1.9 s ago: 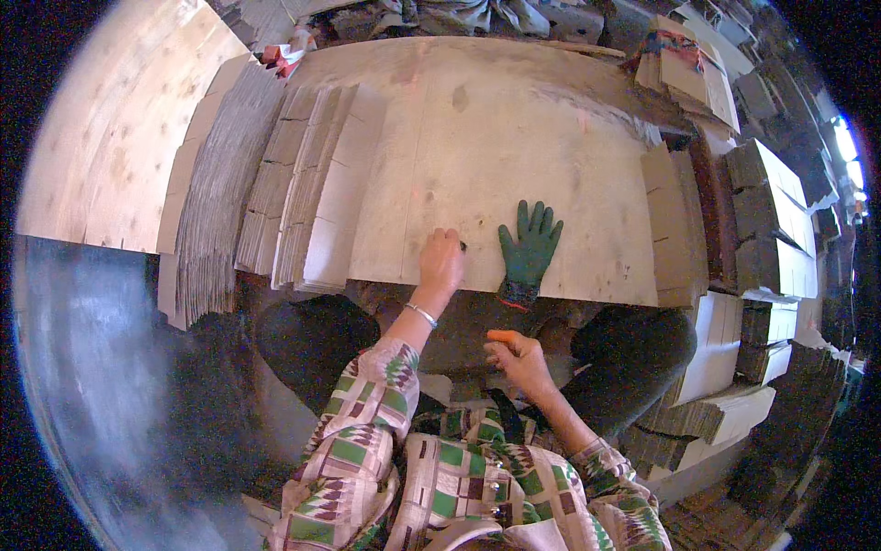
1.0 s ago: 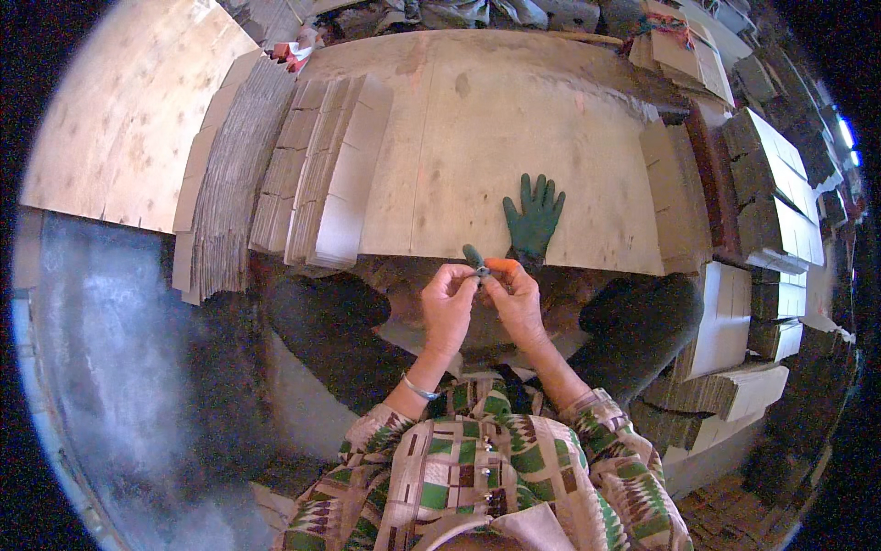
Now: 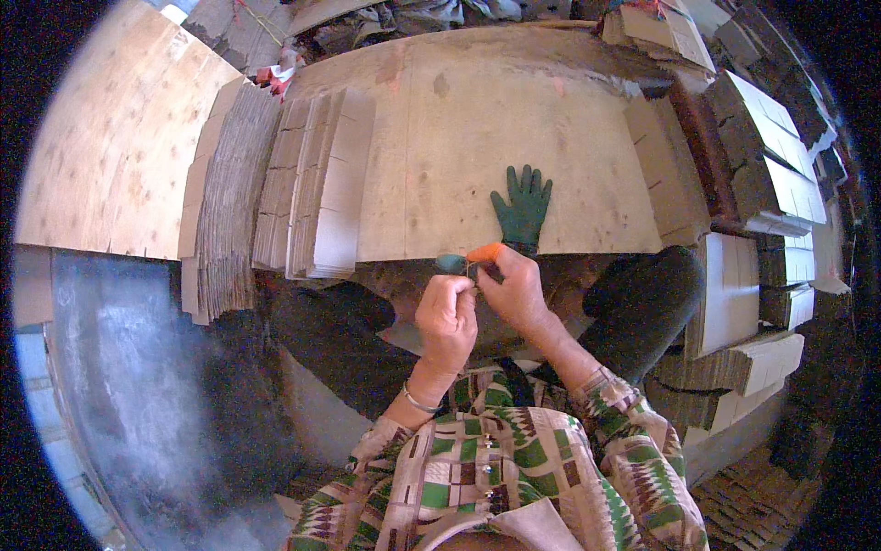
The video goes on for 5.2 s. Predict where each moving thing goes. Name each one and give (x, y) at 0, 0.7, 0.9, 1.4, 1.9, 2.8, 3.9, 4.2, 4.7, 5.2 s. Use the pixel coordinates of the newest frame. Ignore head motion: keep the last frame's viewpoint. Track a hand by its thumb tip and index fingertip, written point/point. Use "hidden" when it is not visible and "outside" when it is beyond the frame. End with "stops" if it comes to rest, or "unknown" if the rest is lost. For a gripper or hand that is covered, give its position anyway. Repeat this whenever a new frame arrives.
left hand: (466, 289)/(466, 287) (476, 305)/(472, 303) (468, 299)/(465, 295) (464, 289)/(480, 289) (475, 295)/(449, 283) (454, 306)/(448, 300) (470, 308)/(456, 302) (471, 318)/(460, 321) (431, 302)/(443, 287) (464, 310)/(477, 298)
right hand: (476, 269)/(473, 253) (458, 283)/(446, 264) (460, 263)/(441, 262) (467, 281)/(472, 238) (473, 269)/(491, 218) (468, 298)/(456, 252) (460, 286)/(450, 269) (452, 295)/(444, 270) (445, 267)/(449, 237) (465, 283)/(480, 233)

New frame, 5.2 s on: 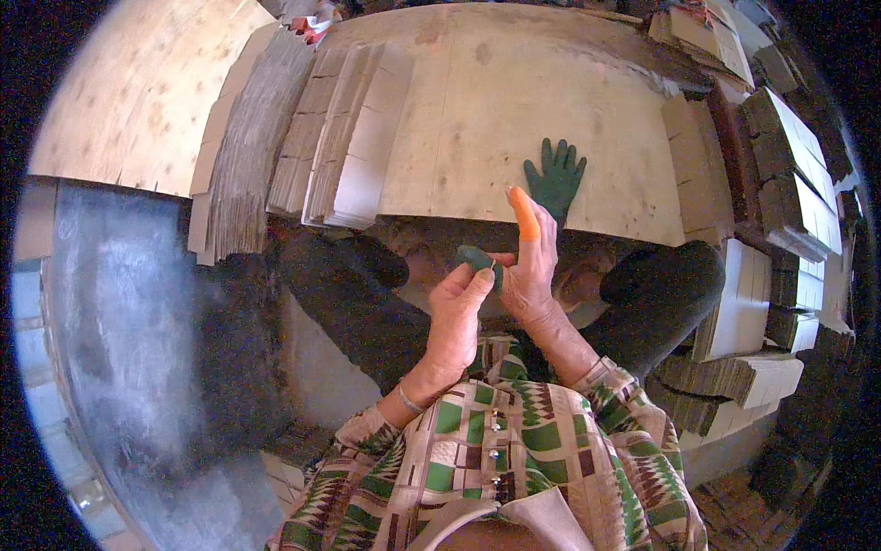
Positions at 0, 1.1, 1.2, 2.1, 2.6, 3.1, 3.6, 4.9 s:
green work glove: (555, 183) (533, 204) (532, 209) (512, 265) (527, 247) (547, 259) hidden hidden
left hand: (489, 271)/(502, 261) (515, 248)/(523, 243) (511, 258)/(518, 256) (482, 231)/(506, 250) (490, 238)/(505, 243) (492, 261)/(503, 260) (546, 188)/(563, 196) (552, 218)/(569, 231)
right hand: (491, 245)/(516, 193) (524, 249)/(518, 234) (524, 263)/(512, 246) (482, 289)/(480, 286) (506, 285)/(505, 283) (500, 318)/(496, 304) (732, 250)/(722, 235) (819, 270)/(800, 243)

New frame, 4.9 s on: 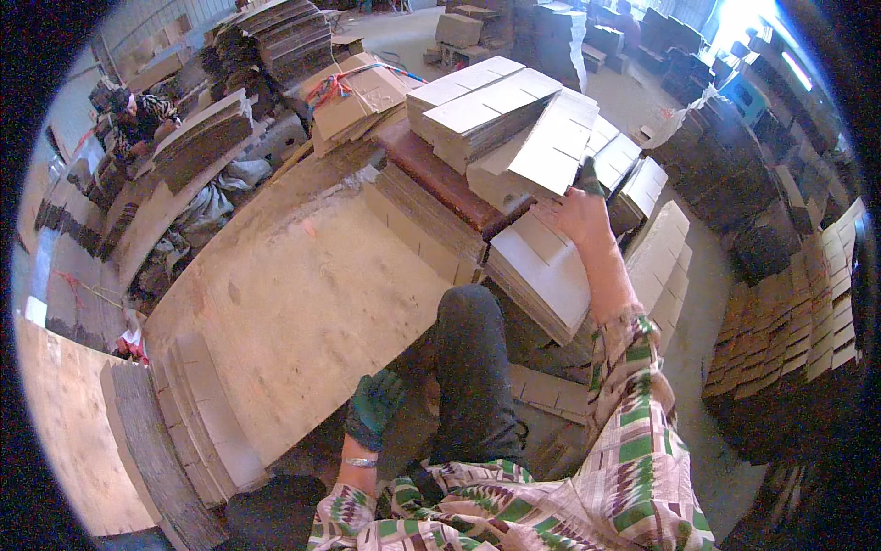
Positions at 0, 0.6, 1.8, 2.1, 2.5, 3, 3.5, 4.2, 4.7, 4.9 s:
bundle of slotted cardboard strips: (555, 141) (594, 146) (300, 335) (361, 260) (397, 230) (407, 250) stops
slotted cardboard strip: hidden hidden hidden hidden hidden hidden hidden (340, 287) (272, 379) (289, 383)
slotted cardboard strip: hidden hidden hidden hidden hidden hidden hidden (214, 398) (324, 351) (327, 355)
left hand: (364, 378)/(385, 371) (354, 364)/(376, 355) (332, 351)/(343, 344) (359, 341)/(363, 334) (412, 441)/(393, 427) (446, 479)/(419, 465) (396, 446)/(357, 435) (246, 442)/(240, 441) (324, 416)/(324, 408) (328, 411)/(327, 403)
right hand: (582, 165)/(549, 168) (586, 190)/(585, 178) (364, 377)/(345, 336) (410, 299)/(407, 254) (428, 268)/(418, 234) (395, 363)/(365, 344) (413, 296)/(388, 264) (401, 311)/(377, 297) (351, 393)/(306, 374) (357, 394)/(312, 379)

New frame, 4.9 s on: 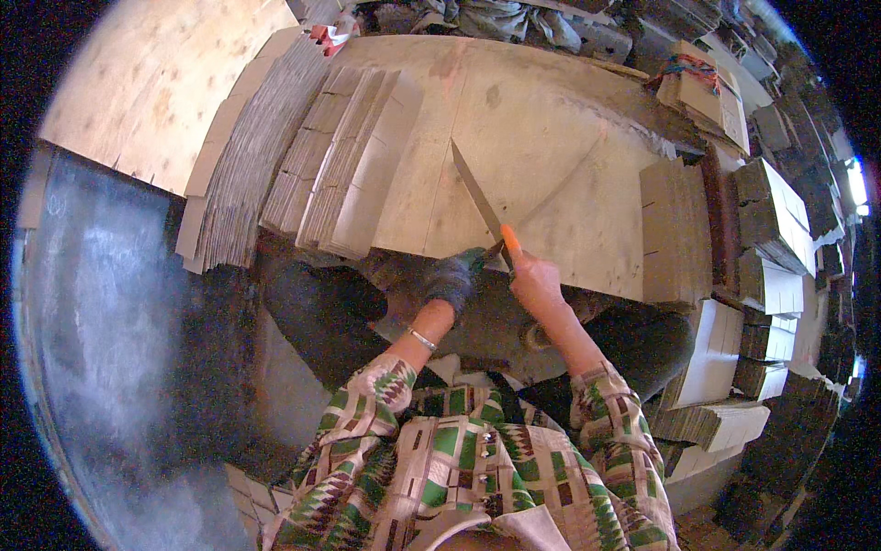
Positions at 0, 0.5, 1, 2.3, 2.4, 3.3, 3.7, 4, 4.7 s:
slotted cardboard strip: (483, 207) (483, 200) (459, 180) (487, 252) (485, 248) (442, 253) stops
slotted cardboard strip: (530, 220) (538, 206) (526, 206) (537, 245) (542, 238) (553, 217) (560, 219) (543, 232) (543, 232)
slotted cardboard strip: hidden hidden (443, 186) (493, 187) (497, 184) (488, 195) stops
slotted cardboard strip: hidden hidden hidden hidden hidden (670, 177) (574, 165) (574, 168) (564, 175)
left hand: (481, 260)/(481, 253) (357, 222)/(329, 196) (416, 214)/(414, 206) (487, 202)/(471, 176) (480, 210)/(470, 191) (542, 224)/(532, 222) (545, 231)/(537, 231) (536, 175)/(520, 163) (515, 180)/(511, 183)
right hand: (522, 274)/(508, 225) (513, 241)/(504, 190) (505, 247)/(493, 192) (546, 252)/(537, 227) (541, 254)/(532, 235) (671, 248)/(681, 216) (590, 239)/(597, 188) (588, 236)/(598, 192) (587, 238)/(589, 191)

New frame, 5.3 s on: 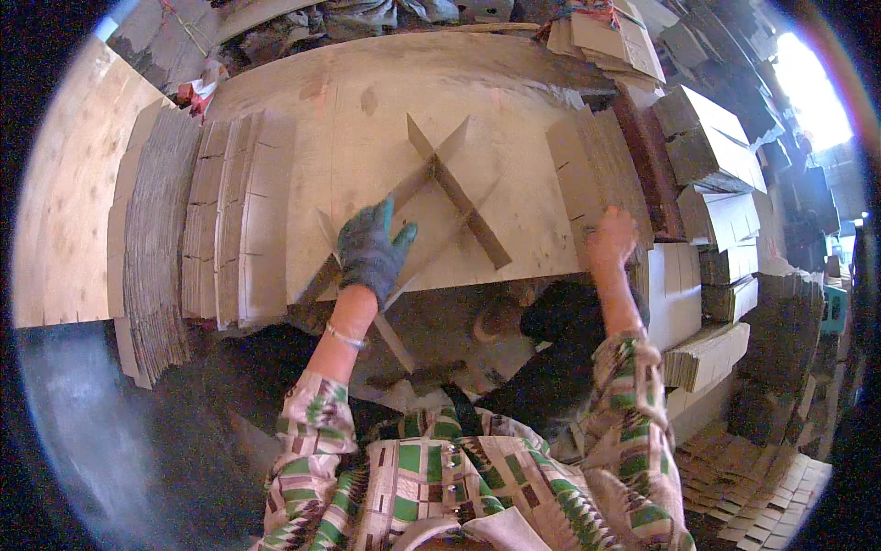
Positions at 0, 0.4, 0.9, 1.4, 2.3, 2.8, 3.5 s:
slotted cardboard strip: (374, 311) (344, 291) (293, 321) stops
slotted cardboard strip: (435, 251) (419, 259) (417, 255) (416, 257) (410, 269) (414, 258) (418, 270)
slotted cardboard strip: (399, 196) (399, 196) (399, 196) (399, 196) (375, 208) (373, 217) (394, 204)
slotted cardboard strip: hidden (522, 155) (396, 193) (386, 196) (390, 204) (396, 207) (409, 207)
left hand: (414, 229)/(388, 200) (402, 278)/(396, 276) (408, 272)/(403, 271) (411, 273)/(405, 273) (362, 220)/(355, 216) (402, 276)/(398, 274) (374, 202)/(372, 203)
right hand: (601, 232)/(611, 207) (549, 226)/(553, 181) (457, 273)/(434, 226) (451, 276)/(429, 222) (442, 277)/(421, 221) (451, 281)/(423, 224) (461, 290)/(442, 237)

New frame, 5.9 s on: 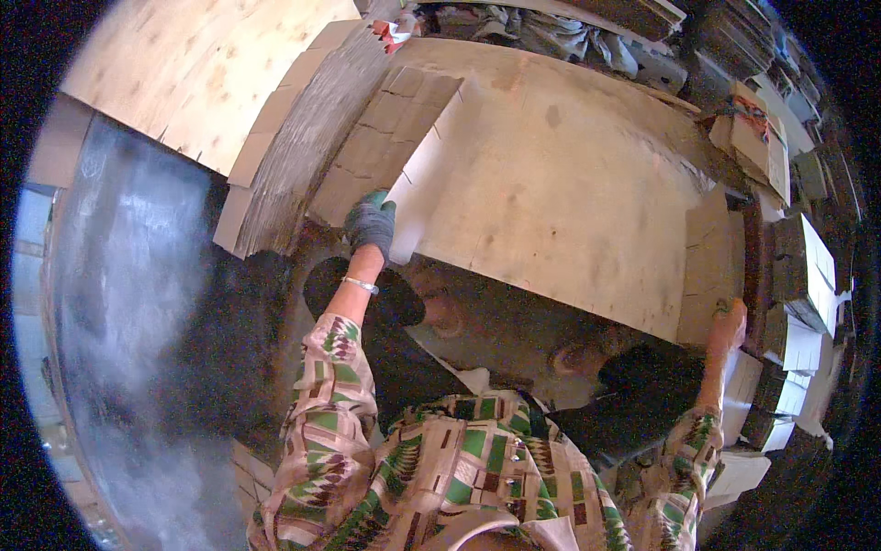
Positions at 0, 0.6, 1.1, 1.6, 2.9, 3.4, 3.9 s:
slotted cardboard strip: (417, 138) (523, 195) (589, 237) (583, 244) (579, 271) (585, 267) (583, 242)
slotted cardboard strip: (710, 262) (741, 232) (560, 207) (549, 208) (520, 223) (520, 270) (494, 297)
slotted cardboard strip: hidden hidden hidden hidden (542, 203) (552, 193) (565, 206)
left hand: (393, 205)/(384, 197) (478, 229)/(471, 222) (529, 264)/(525, 261) (538, 272)/(535, 261) (513, 237)/(502, 231) (524, 215)/(518, 208) (565, 239)/(556, 200)
right hand: (724, 308)/(730, 300) (724, 298)/(740, 274) (581, 292)/(585, 237) (578, 298)/(577, 249) (547, 283)/(535, 237) (581, 290)/(576, 270) (712, 296)/(720, 286)

